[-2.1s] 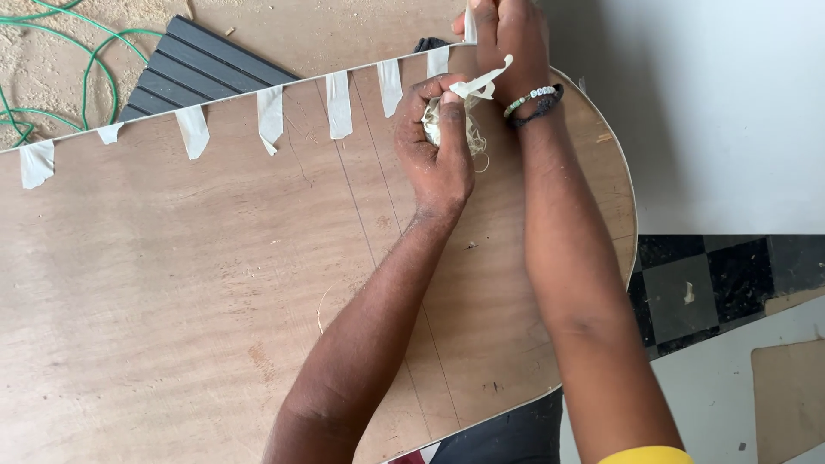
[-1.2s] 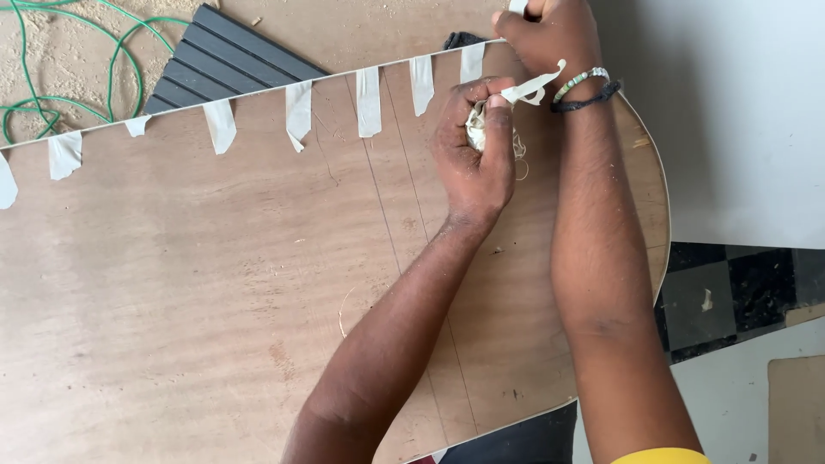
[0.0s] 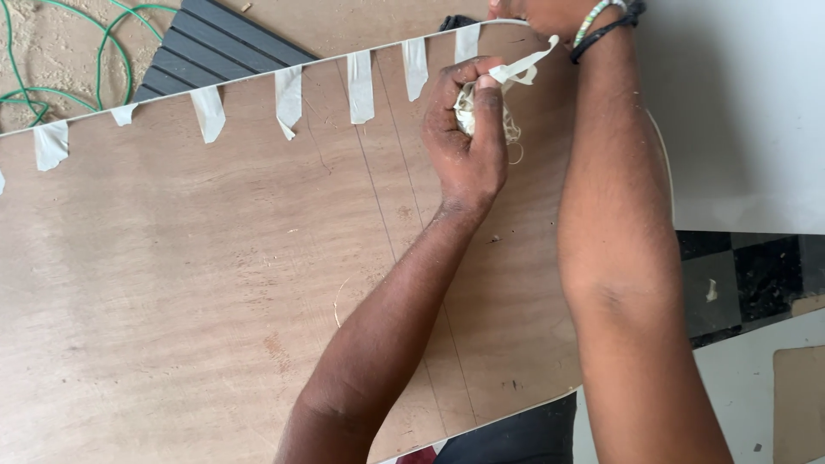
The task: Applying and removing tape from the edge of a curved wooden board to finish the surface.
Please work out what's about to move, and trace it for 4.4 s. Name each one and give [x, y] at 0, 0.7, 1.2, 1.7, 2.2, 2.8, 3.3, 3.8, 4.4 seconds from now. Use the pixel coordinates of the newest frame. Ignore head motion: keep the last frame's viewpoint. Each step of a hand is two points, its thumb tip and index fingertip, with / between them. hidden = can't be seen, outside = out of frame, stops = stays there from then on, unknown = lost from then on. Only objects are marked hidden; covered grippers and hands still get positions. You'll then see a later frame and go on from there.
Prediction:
crumpled wad of masking tape: [478, 106] [461, 123] [460, 396] [476, 460] [470, 448] outside outside outside [451, 456]
strip of masking tape: [557, 128] [614, 281] [524, 452] [500, 436] hidden hidden hidden hidden hidden
left hand: [487, 79]/[497, 67] [457, 104]/[465, 94] [456, 390]/[462, 372] [459, 454]/[464, 430] [458, 443]/[459, 424] outside/[468, 463] outside [438, 458]/[445, 437] [433, 460]/[441, 419]
right hand: [494, 3]/[495, 10] [616, 256]/[605, 243] [520, 446]/[504, 423] [490, 456]/[467, 430] outside/[457, 447] outside outside outside/[452, 457] outside/[452, 454]

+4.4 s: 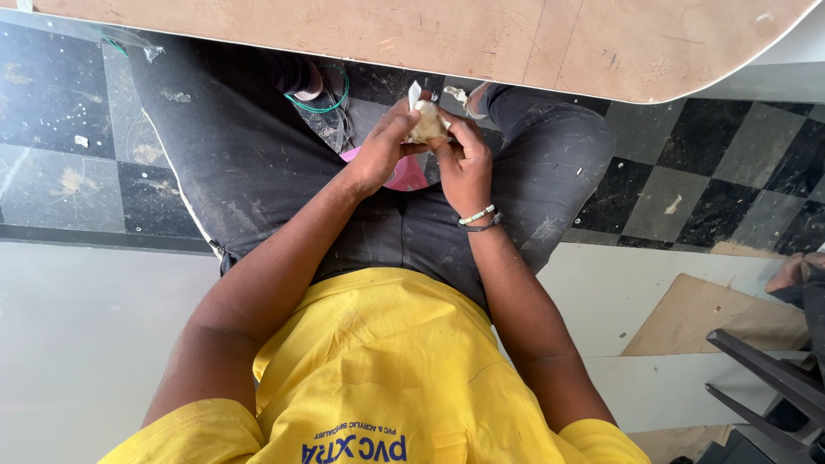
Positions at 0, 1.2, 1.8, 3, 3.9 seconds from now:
crumpled wad of masking tape: [425, 121] [431, 131] [436, 142] [433, 159] [495, 154]
left hand: [409, 108]/[429, 100] [422, 112]/[431, 127] [421, 119]/[438, 149] [428, 127]/[440, 170] [480, 203]/[477, 133]
right hand: [430, 134]/[436, 108] [429, 159]/[442, 99] [429, 161]/[438, 120] [446, 158]/[424, 118] [518, 150]/[497, 127]

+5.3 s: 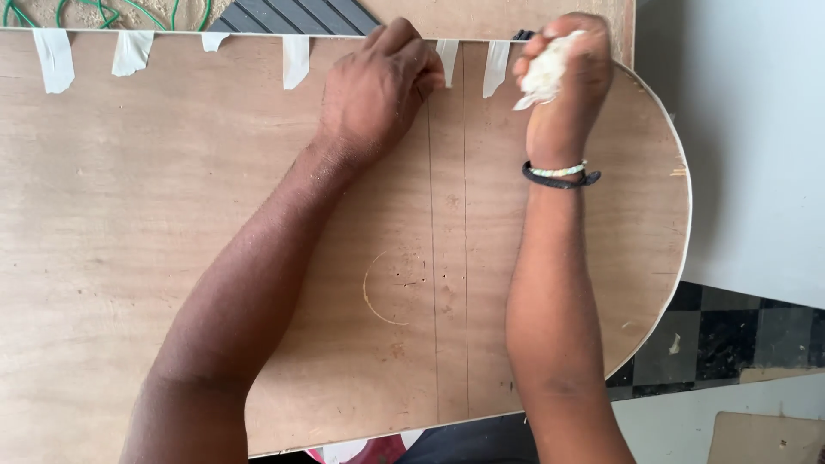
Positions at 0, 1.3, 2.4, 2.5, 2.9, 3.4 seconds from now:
crumpled wad of masking tape: [547, 70] [511, 100] [536, 111] [535, 112] [538, 112] [518, 75]
strip of masking tape: [446, 61] outside [392, 2] [395, 6] [404, 19] [484, 22]
left hand: [444, 77]/[426, 71] [438, 33]/[415, 40] [398, 32]/[385, 36] [400, 25]/[385, 31] outside/[395, 11] [492, 36]/[471, 25]
right hand: [588, 47]/[551, 35] [478, 90]/[483, 86] [529, 84]/[532, 77] [529, 86]/[533, 79] [530, 85]/[535, 75] [506, 104]/[542, 36]

